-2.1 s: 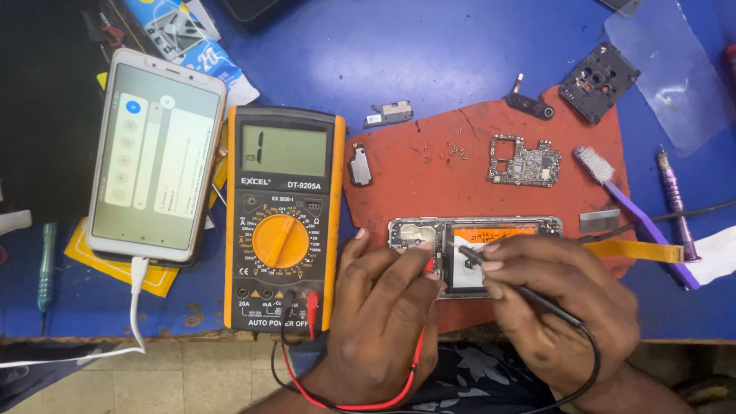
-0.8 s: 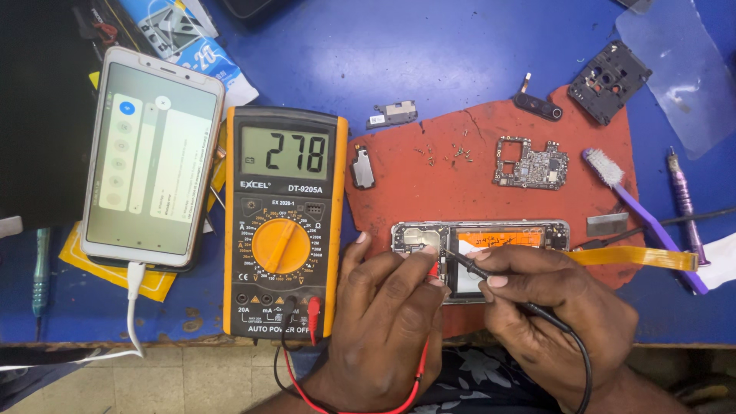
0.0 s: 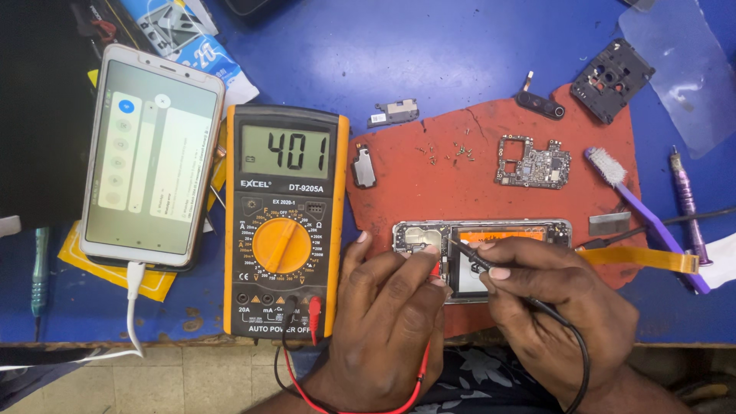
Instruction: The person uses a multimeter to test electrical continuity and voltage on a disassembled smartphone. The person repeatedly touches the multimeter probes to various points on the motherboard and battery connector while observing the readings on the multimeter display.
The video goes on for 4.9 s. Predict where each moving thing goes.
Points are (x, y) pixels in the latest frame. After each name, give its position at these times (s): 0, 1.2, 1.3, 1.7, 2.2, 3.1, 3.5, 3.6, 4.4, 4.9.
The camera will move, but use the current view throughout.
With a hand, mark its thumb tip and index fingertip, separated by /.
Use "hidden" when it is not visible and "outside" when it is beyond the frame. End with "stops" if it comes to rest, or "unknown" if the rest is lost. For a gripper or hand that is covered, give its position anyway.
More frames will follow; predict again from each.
black multimeter probe: (514, 289) (527, 285) (527, 286) (519, 287) (514, 288) (509, 287) (512, 294) (514, 295) (590, 271) (638, 257)
red multimeter probe: (436, 278) (435, 278) (436, 277) (436, 276) (435, 278) (438, 276) (438, 275) (438, 275) (439, 282) (441, 297)
orange flex ribbon cable: (638, 255) (638, 255) (638, 255) (638, 255) (638, 255) (638, 255) (638, 255) (638, 255) (625, 254) (599, 261)
left hand: (434, 296)/(436, 284) (435, 296)/(437, 284) (435, 297)/(437, 282) (437, 299)/(439, 282) (435, 297)/(441, 282) (436, 296)/(442, 282) (438, 296)/(442, 283) (438, 296)/(442, 283) (445, 288)/(447, 282) (446, 289)/(452, 283)
right hand: (489, 270)/(508, 270) (498, 271)/(527, 274) (495, 274)/(527, 273) (492, 274)/(515, 264) (488, 272)/(500, 259) (487, 275)/(495, 262) (487, 279)/(495, 267) (485, 278)/(495, 266) (656, 325)/(675, 305) (577, 265)/(599, 247)

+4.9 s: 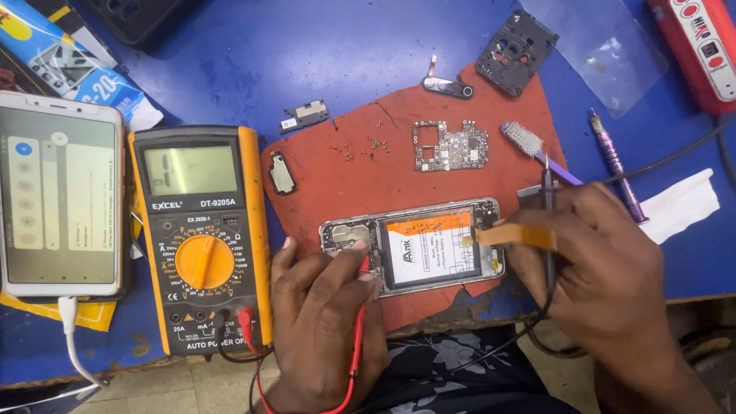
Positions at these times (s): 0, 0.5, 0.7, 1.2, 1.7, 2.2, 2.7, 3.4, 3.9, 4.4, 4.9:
black multimeter probe: (549, 224) (526, 223) (522, 223) (549, 223) (517, 267) (505, 301) (702, 246) (601, 250) (585, 253) (567, 258) (560, 255)
red multimeter probe: (362, 293) (367, 292) (368, 293) (367, 294) (364, 293) (363, 301) (367, 313) (478, 259) (480, 254) (481, 254) hidden
orange flex ribbon cable: (517, 235) (483, 240) (482, 239) (484, 276) (468, 271) (456, 284) (450, 49) stops
left hand: (373, 285)/(365, 278) (376, 287)/(368, 279) (375, 292)/(370, 280) (372, 295)/(370, 281) (372, 289)/(366, 279) (370, 293)/(367, 281) (376, 297)/(372, 294) (484, 285)/(481, 267) (480, 280)/(477, 261) (482, 277)/(479, 262) (483, 286)/(478, 262)
right hand: (498, 241)/(511, 221) (485, 249)/(497, 223) (484, 249)/(500, 226) (506, 228)/(522, 212) (464, 305)/(495, 272) (482, 310)/(491, 298) (610, 246)/(614, 211) (545, 234)/(572, 226) (534, 241)/(558, 223) (515, 243)/(537, 232) (512, 242)/(530, 227)

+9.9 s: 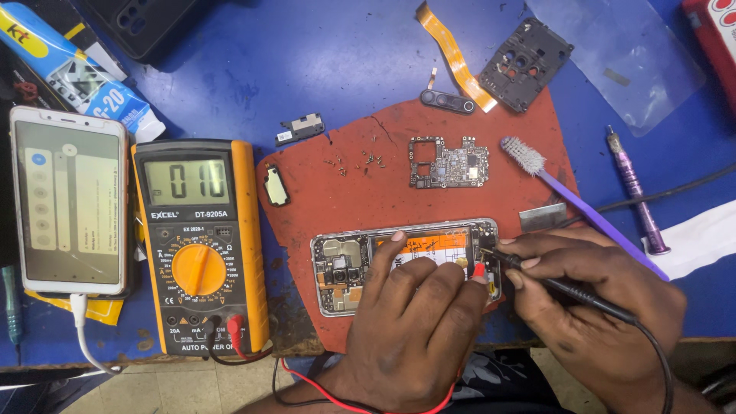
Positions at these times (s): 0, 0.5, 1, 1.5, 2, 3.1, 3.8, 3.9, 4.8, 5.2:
black multimeter probe: (561, 286) (563, 286) (562, 286) (577, 289) (572, 292) (563, 303) (554, 308) (554, 308) (563, 308) (556, 310)
red multimeter probe: (478, 273) (480, 273) (480, 273) (473, 282) (475, 273) (469, 287) (464, 293) (463, 293) (459, 282) (456, 283)
left hand: (481, 309)/(478, 283) (480, 308)/(478, 284) (481, 307)/(478, 283) (479, 313)/(472, 293) (484, 303)/(476, 282) (473, 297)/(473, 276) (467, 302)/(467, 282) (466, 303)/(465, 283) (457, 309)/(460, 294) (456, 309)/(457, 297)
right hand: (515, 270)/(538, 258) (518, 270)/(538, 256) (518, 268)/(538, 255) (523, 270)/(552, 256) (520, 273)/(548, 263) (513, 278)/(542, 278) (504, 280)/(539, 283) (505, 280)/(539, 284) (510, 277)/(541, 281) (507, 283)/(536, 283)

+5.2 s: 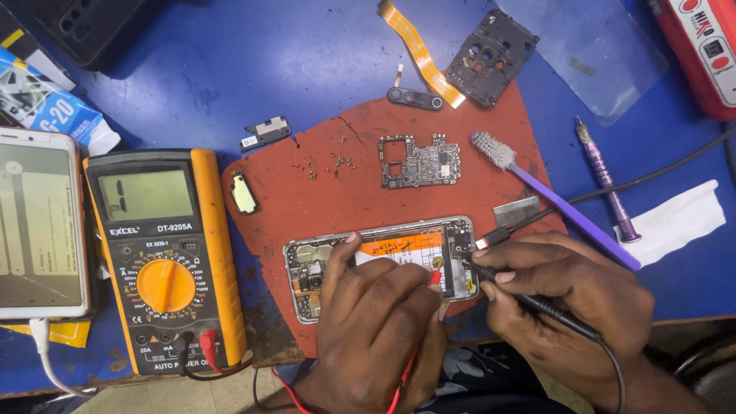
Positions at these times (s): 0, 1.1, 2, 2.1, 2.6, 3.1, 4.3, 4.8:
black multimeter probe: (536, 302) (541, 303) (524, 307) (526, 303) (525, 283) (521, 286) (510, 326) (493, 328)
red multimeter probe: (435, 281) (441, 281) (445, 279) (446, 278) (451, 274) (449, 276) (439, 284) (436, 283)
left hand: (435, 308)/(436, 296) (443, 309)/(442, 297) (452, 290)/(450, 287) (453, 288)/(450, 286) (458, 284)/(454, 280) (457, 285)/(455, 281) (443, 317)/(437, 297) (441, 317)/(437, 297)
right hand: (487, 278)/(515, 276) (491, 279)/(522, 275) (497, 293)/(522, 287) (497, 295)/(522, 284) (508, 288)/(525, 274) (506, 294)/(526, 279) (475, 289)/(497, 287) (461, 302)/(481, 287)

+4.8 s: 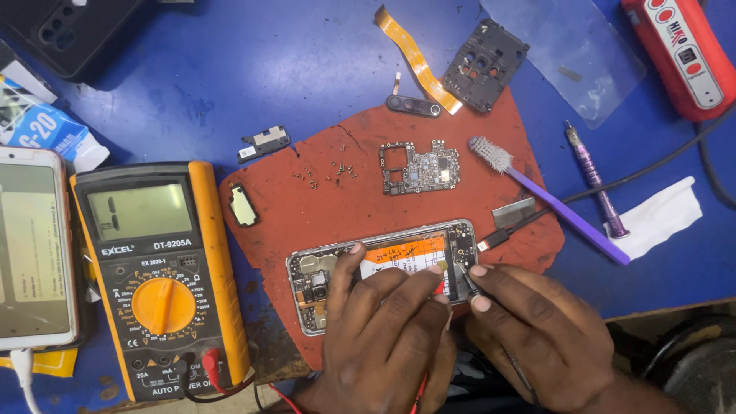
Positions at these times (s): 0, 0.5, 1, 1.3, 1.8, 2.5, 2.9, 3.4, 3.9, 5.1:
black multimeter probe: (497, 331) (498, 338) (496, 339) (497, 338) (498, 345) (501, 343) (503, 342) (507, 343) (524, 336) (521, 335)
red multimeter probe: (438, 290) (444, 295) (327, 343) (322, 337) (322, 343) (327, 345) (329, 340) stops
left hand: (446, 323)/(441, 303) (447, 330)/(445, 306) (348, 325)/(336, 327) (335, 316)/(321, 311) (337, 319)/(324, 313) (342, 320)/(330, 315) (340, 317)/(330, 310) (341, 315)/(332, 308) (342, 309)/(333, 305) (340, 319)/(331, 312)
right hand: (462, 307)/(483, 291) (465, 307)/(481, 298) (463, 314)/(478, 301) (459, 319)/(485, 314) (463, 312)/(489, 313) (464, 312)/(491, 315) (463, 315)/(490, 309) (469, 310)/(493, 307) (480, 304)/(502, 296) (477, 313)/(503, 300)

